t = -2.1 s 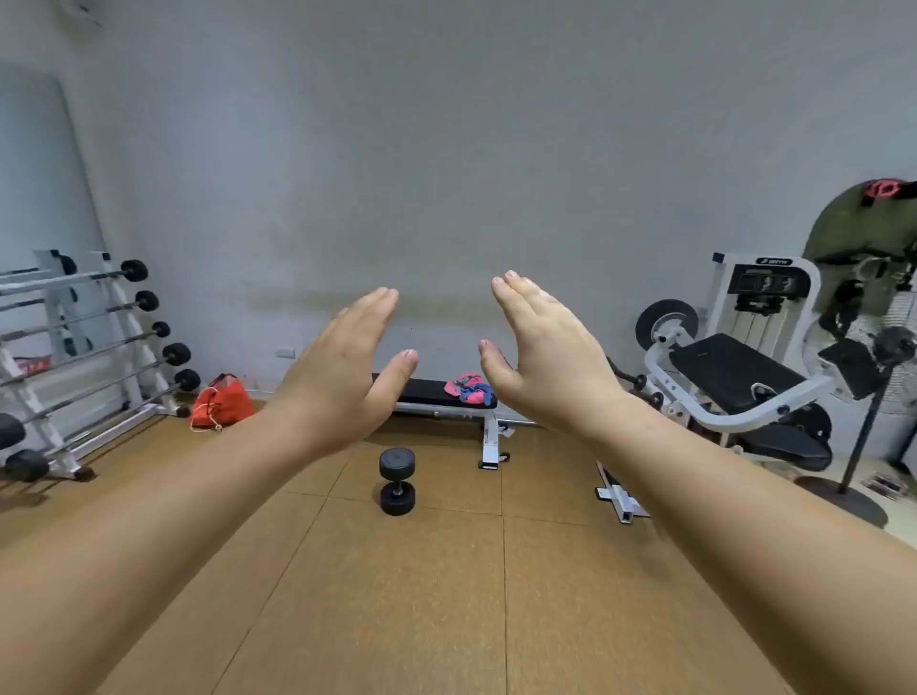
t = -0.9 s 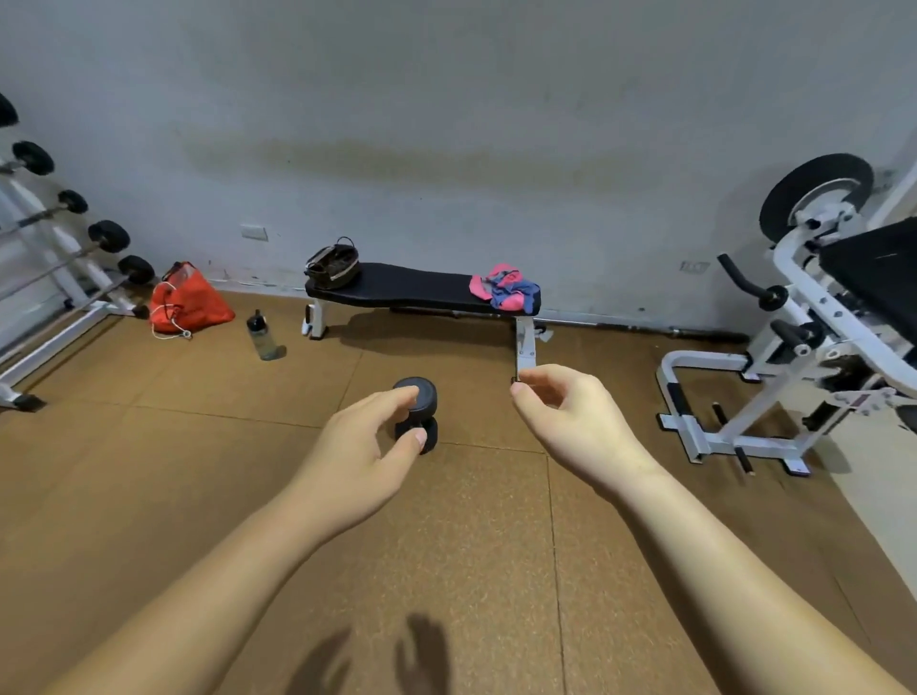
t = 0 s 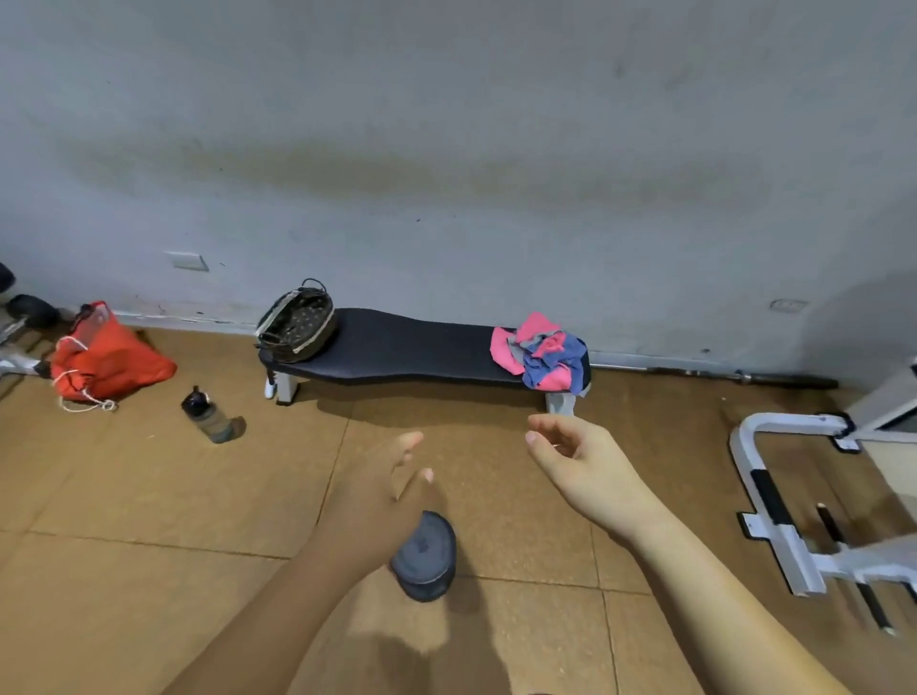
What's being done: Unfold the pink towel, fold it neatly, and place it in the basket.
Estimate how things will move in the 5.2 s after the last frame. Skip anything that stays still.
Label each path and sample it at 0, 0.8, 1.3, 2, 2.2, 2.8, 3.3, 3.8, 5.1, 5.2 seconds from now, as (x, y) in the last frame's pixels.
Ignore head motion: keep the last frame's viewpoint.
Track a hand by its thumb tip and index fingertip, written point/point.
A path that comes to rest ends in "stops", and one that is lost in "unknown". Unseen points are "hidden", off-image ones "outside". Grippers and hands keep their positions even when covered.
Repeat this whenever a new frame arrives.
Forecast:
pink towel: (516, 341) (516, 341) (516, 341) (525, 329) (520, 309) (480, 287) (451, 305) (446, 310) (417, 344) (417, 343)
left hand: (425, 470)/(419, 428) (436, 256)/(439, 248) (462, 312)/(466, 305) (480, 328)/(485, 318) (495, 321)/(499, 306) (471, 254)/(471, 255) (452, 269)/(454, 267) (450, 274)/(443, 281) (367, 299)/(372, 299) (365, 302)/(369, 302)
right hand: (529, 435)/(525, 422) (485, 267)/(485, 267) (493, 315)/(494, 314) (537, 316)/(536, 318) (531, 287)/(531, 290) (522, 330)/(522, 338) (456, 287)/(457, 281) (443, 283)/(448, 284) (441, 315)/(447, 318) (436, 310)/(442, 313)

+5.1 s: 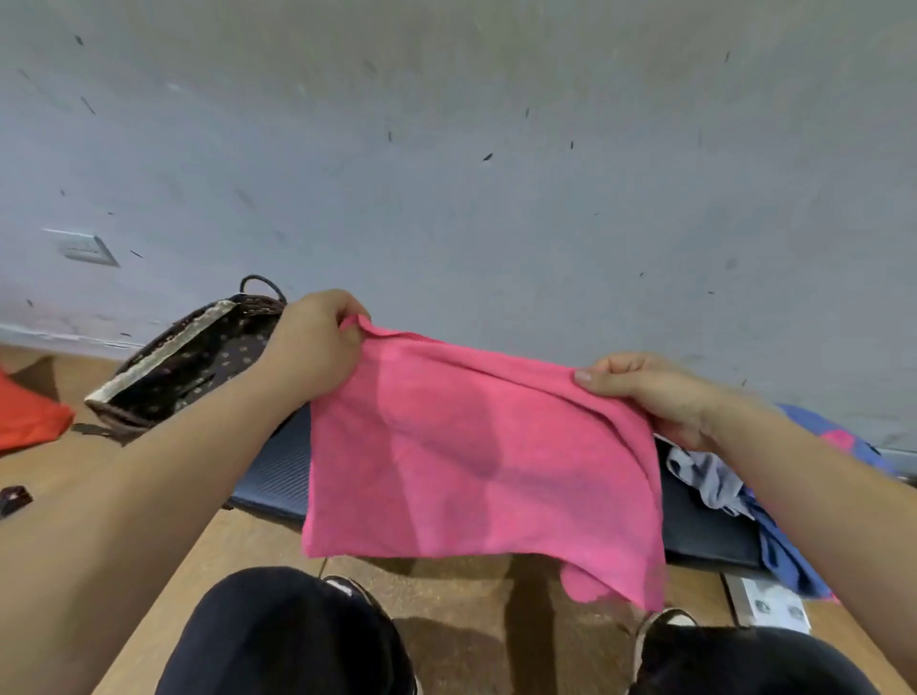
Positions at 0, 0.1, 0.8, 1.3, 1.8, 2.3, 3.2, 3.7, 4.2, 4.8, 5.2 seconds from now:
pink towel: (484, 459) (477, 440) (458, 440) (439, 432) (438, 435) (455, 426) (474, 434) (466, 439) (453, 439) (475, 437) (498, 441)
left hand: (349, 325)/(364, 326) (351, 331)/(364, 333) (420, 420)/(397, 385) (398, 440)/(367, 405) (551, 418)/(550, 403) (547, 442)/(553, 439) (597, 380)/(611, 351) (573, 463)/(549, 407) (547, 476)/(527, 415) (609, 513)/(598, 476) (664, 540)/(653, 526)
right hand: (571, 386)/(586, 394) (542, 363)/(553, 371) (464, 437)/(487, 406) (431, 455)/(454, 416) (587, 466)/(616, 479) (594, 449)/(605, 446) (659, 445)/(671, 413) (635, 442)/(643, 441) (561, 440)/(582, 407) (641, 433)/(639, 439) (652, 443)/(663, 460)

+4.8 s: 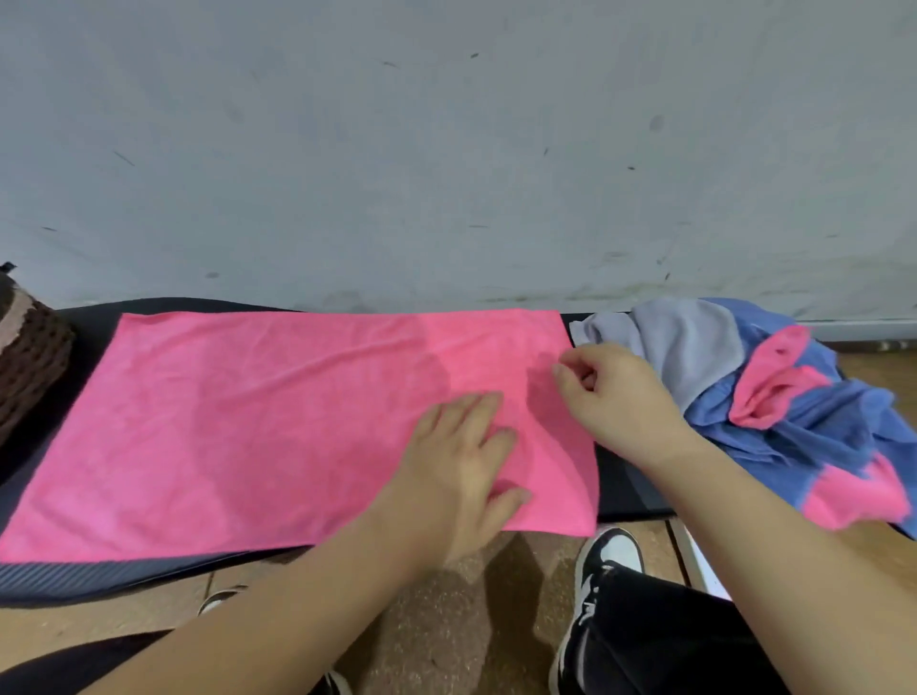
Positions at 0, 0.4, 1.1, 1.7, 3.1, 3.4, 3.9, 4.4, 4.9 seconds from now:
pink towel: (315, 430) (353, 428) (283, 417) (439, 421) (308, 438) (299, 437) (306, 435) (308, 446) (355, 440)
left hand: (525, 493)/(508, 439) (597, 508)/(583, 491) (503, 435)/(496, 458) (672, 464)/(666, 478) (183, 474)/(160, 492) (164, 498)/(149, 513) (164, 481)/(132, 500) (267, 473)/(214, 444) (358, 475)/(311, 405)
right hand: (559, 371)/(556, 377) (574, 379)/(589, 397) (530, 314)/(537, 329) (683, 280)/(700, 313) (256, 291)/(263, 299) (254, 302)/(253, 310) (311, 357)/(339, 312) (337, 399)/(365, 340) (387, 451)/(405, 375)

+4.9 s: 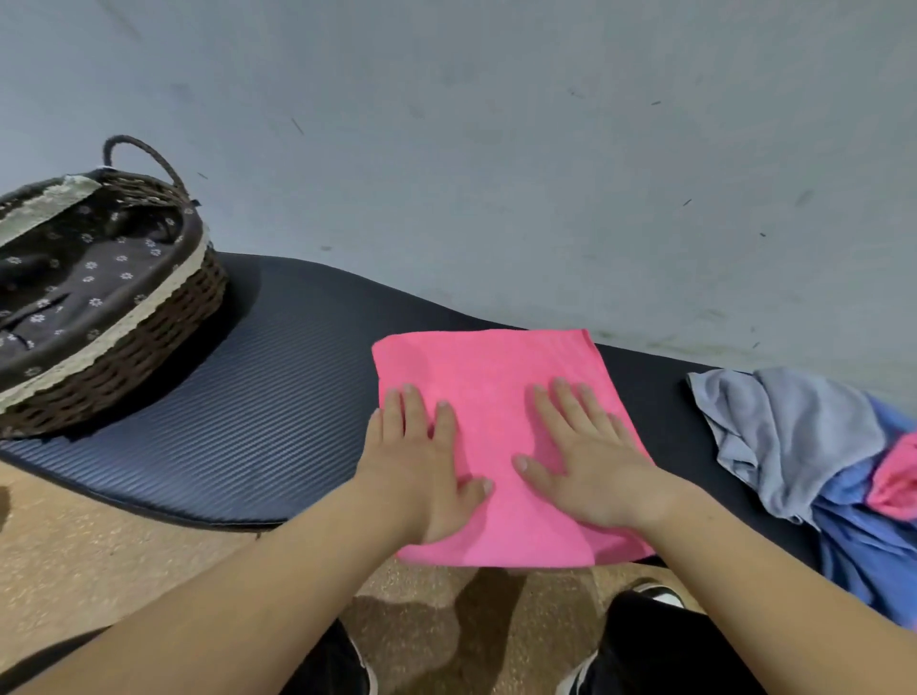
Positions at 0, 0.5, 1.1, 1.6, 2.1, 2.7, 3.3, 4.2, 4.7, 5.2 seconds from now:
pink towel: (499, 437) (536, 421) (541, 421) (542, 401) (553, 427) (537, 417) (522, 417) (499, 426) (561, 438) (578, 450)
left hand: (488, 471)/(443, 393) (527, 439)/(512, 363) (468, 529)/(464, 496) (458, 449)/(465, 437) (427, 458)/(436, 461) (433, 349)/(424, 360) (418, 359)/(413, 357) (421, 364)/(404, 391) (565, 360)/(544, 371) (587, 400)/(589, 385)
right hand: (517, 454)/(537, 385) (545, 444)/(576, 388) (568, 535)/(556, 459) (613, 492)/(602, 484) (677, 515)/(680, 525) (651, 367)/(648, 371) (623, 363)/(627, 370) (529, 455)/(559, 373) (615, 392)/(612, 424) (608, 414)/(609, 430)

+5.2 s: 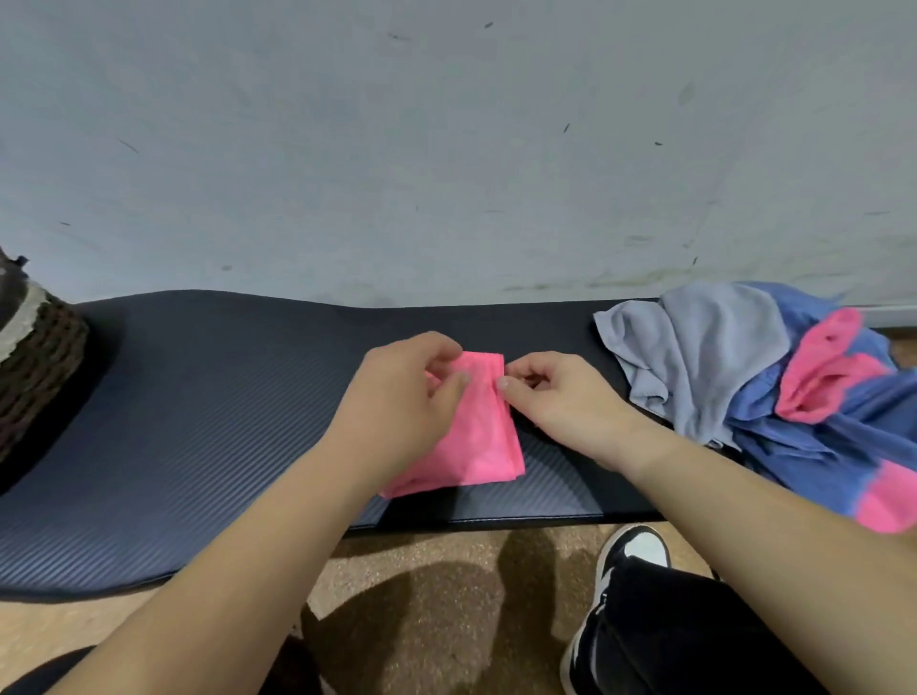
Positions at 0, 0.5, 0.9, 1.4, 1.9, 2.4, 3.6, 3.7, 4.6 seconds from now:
pink towel: (470, 427) (446, 423) (439, 419) (409, 411) (447, 395) (469, 422) outside outside outside
left hand: (460, 374)/(463, 356) (442, 447)/(435, 381) (424, 417)/(378, 414) (392, 386)/(364, 373) (473, 409)/(458, 373) (477, 436)/(458, 404) outside outside outside
right hand: (499, 380)/(509, 396) (436, 389)/(497, 397) (485, 363)/(505, 369) (431, 471)/(441, 365) (480, 439)/(480, 354) (475, 388)/(484, 352) (100, 393)/(178, 364) (37, 349)/(130, 335) outside

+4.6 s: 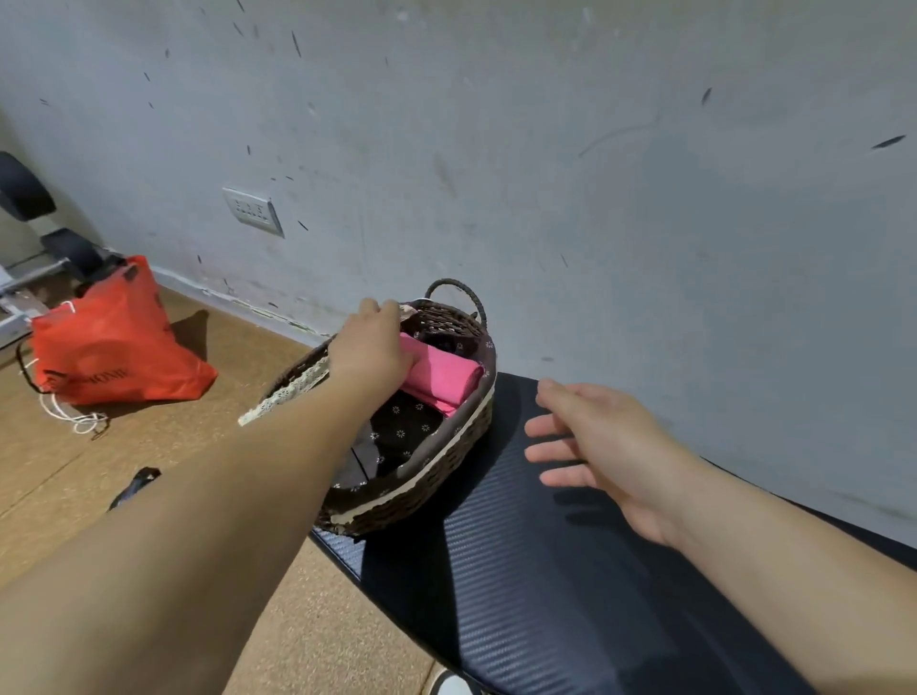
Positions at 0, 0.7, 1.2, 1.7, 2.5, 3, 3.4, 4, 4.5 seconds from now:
left hand: (408, 344)/(394, 333) (589, 364)/(582, 348) outside outside outside outside outside outside outside
right hand: (542, 380)/(532, 401) (717, 442)/(691, 461) outside outside outside outside outside unknown

